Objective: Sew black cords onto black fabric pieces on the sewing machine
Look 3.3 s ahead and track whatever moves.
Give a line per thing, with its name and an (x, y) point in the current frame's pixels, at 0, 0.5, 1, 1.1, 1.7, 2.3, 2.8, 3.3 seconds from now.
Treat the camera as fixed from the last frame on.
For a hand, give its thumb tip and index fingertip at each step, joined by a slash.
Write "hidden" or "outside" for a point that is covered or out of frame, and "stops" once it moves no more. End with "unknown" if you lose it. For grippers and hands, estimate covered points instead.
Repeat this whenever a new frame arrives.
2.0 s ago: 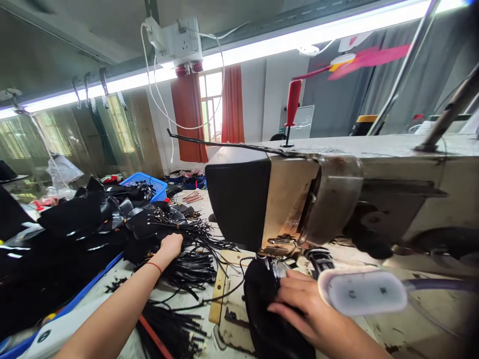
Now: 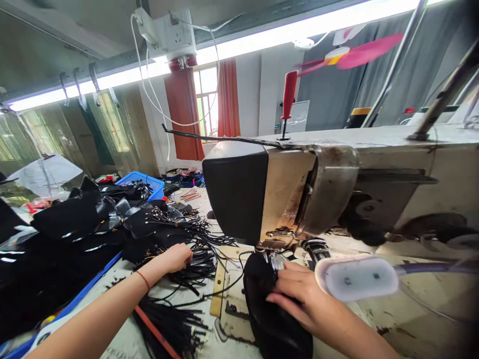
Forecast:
black fabric piece: (269, 309) (272, 305) (274, 311) (273, 310) (271, 306) (263, 296) stops
thin black cord: hidden (229, 265) (238, 274) (233, 269) (253, 262) hidden hidden hidden
left hand: (192, 264)/(190, 262) (218, 268)/(217, 266) (222, 275)/(227, 275) (214, 267)/(216, 268) (264, 268)/(256, 269) (261, 260)/(254, 268) (270, 257)/(269, 262) (270, 258)/(269, 264)
right hand: (269, 292)/(276, 301) (275, 286)/(274, 279) (277, 280)/(278, 287) (280, 276)/(280, 282) (272, 268)/(271, 267) (281, 291)/(268, 281) (278, 293)/(266, 285) (281, 295)/(266, 281)

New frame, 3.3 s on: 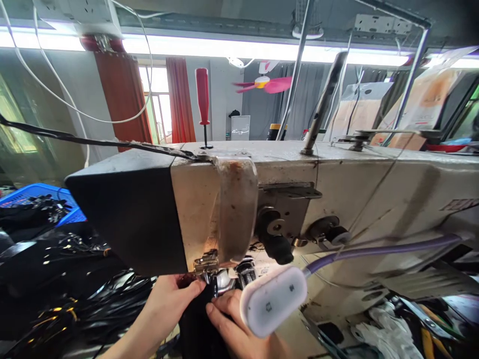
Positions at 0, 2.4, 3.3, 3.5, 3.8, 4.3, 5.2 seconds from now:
black fabric piece: (199, 329) hidden (212, 344) (214, 341) (203, 340) stops
left hand: (209, 279)/(210, 285) (105, 326)/(109, 331) (123, 329)/(123, 332) (119, 314)/(117, 319) outside outside outside

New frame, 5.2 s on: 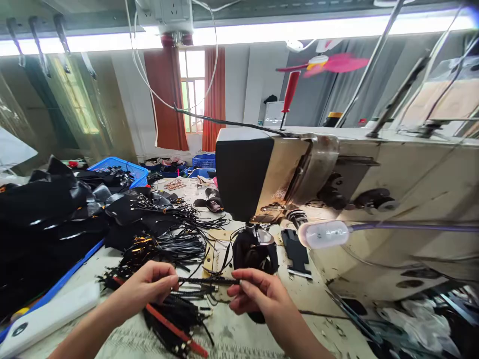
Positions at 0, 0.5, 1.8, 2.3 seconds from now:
black cord with buckle: (204, 282) (211, 285) (252, 237) (255, 240)
left hand: (182, 277)/(173, 293) (188, 280)/(179, 292) (244, 238)/(244, 240) (256, 233)/(252, 240)
right hand: (238, 278)/(231, 278) (243, 281)/(240, 285) (266, 242)/(264, 239) (268, 250)/(262, 241)

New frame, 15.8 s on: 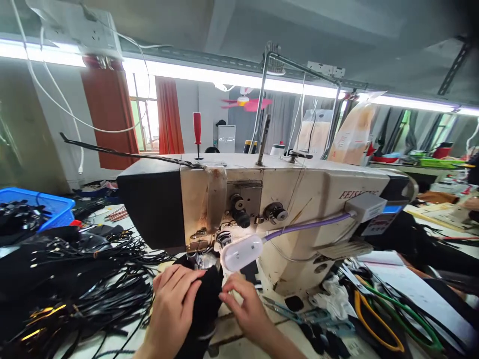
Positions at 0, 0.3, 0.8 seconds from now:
black fabric piece: (204, 309) (193, 308) (193, 294)
left hand: (197, 275)/(205, 270) (195, 265)/(195, 279) (197, 256)/(202, 259)
right hand: (217, 286)/(220, 293) (214, 298)/(207, 301) (208, 280)/(200, 275)

